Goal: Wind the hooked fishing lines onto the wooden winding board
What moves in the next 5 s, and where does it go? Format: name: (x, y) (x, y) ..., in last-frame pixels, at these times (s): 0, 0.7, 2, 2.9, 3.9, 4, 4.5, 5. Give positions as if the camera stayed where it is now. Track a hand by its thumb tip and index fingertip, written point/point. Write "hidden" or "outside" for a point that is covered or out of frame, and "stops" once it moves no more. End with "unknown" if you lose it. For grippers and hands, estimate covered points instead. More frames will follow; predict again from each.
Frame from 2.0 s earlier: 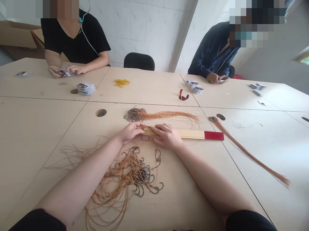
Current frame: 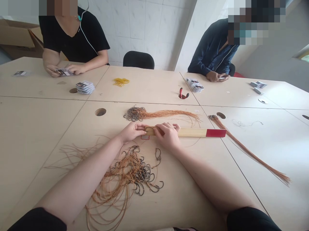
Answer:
wooden winding board with red tip: (185, 133) (185, 133) (187, 135) (186, 134) (189, 135) (189, 135) (190, 136) (190, 138)
left hand: (148, 133)/(152, 127) (148, 134)/(152, 127) (148, 136)/(151, 133) (148, 136)/(149, 133) stops
right hand: (156, 128)/(155, 129) (156, 128)/(155, 129) (157, 131)/(157, 134) (157, 130)/(156, 134) (159, 130)/(159, 134) (159, 130)/(160, 134) (159, 131)/(160, 135) (159, 131)/(162, 137)

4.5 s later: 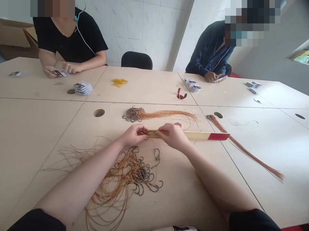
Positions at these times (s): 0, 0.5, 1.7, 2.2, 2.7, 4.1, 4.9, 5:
left hand: (150, 137)/(149, 134) (149, 138)/(148, 135) (148, 138)/(146, 136) (148, 138)/(146, 137) (149, 138)/(146, 136) (148, 137)/(147, 136) (145, 130)/(150, 128) (145, 130)/(149, 128)

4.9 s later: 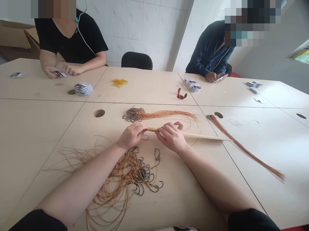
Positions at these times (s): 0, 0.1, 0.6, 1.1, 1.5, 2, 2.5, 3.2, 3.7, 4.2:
wooden winding board with red tip: (189, 135) (189, 135) (188, 134) (185, 131) (185, 131) (183, 131) (183, 131) (187, 131) (189, 133) (185, 133)
left hand: (145, 131)/(150, 129) (145, 130)/(149, 129) (147, 134)/(148, 134) (150, 137)/(148, 136) (149, 137)/(148, 136) (149, 136)/(147, 135) (145, 135)/(145, 135) (145, 133)/(142, 135) (146, 132)/(143, 136) (148, 132)/(147, 132)
right hand: (158, 132)/(160, 132) (159, 132)/(160, 132) (160, 131)/(159, 134) (159, 130)/(157, 132) (158, 130)/(156, 132) (160, 131)/(154, 132) (157, 137)/(151, 131) (159, 136)/(152, 133) (158, 134)/(153, 134) (156, 135)/(151, 130)

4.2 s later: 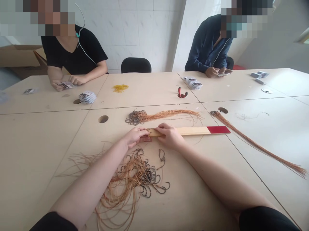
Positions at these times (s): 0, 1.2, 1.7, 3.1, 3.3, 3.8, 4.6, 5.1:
wooden winding board with red tip: (188, 132) (188, 132) (188, 132) (188, 131) (188, 132) (188, 132) (189, 132) (201, 127)
single fishing hook with orange line: (151, 131) (151, 133) (151, 133) (151, 133) (151, 133) (151, 133) (152, 133) (165, 119)
right hand: (160, 136)/(154, 131) (160, 136)/(154, 130) (161, 137)/(154, 131) (159, 135)/(156, 134) (159, 135)/(156, 133) (159, 135)/(156, 133) (159, 135)/(156, 134) (176, 124)/(170, 121)

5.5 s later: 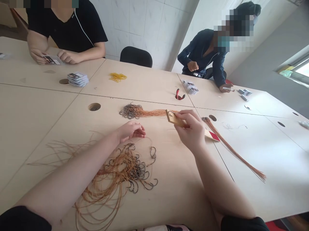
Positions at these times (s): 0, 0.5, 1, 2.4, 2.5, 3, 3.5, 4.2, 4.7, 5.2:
wooden winding board with red tip: (205, 132) (182, 133) stops
single fishing hook with orange line: (171, 115) (148, 126) (147, 127) (145, 127) (145, 127) stops
right hand: (180, 122)/(175, 118) (155, 130)/(150, 127) (154, 131)/(150, 128) (148, 135)/(144, 128) (148, 134)/(144, 128) (149, 134)/(144, 127) (149, 135)/(144, 127) stops

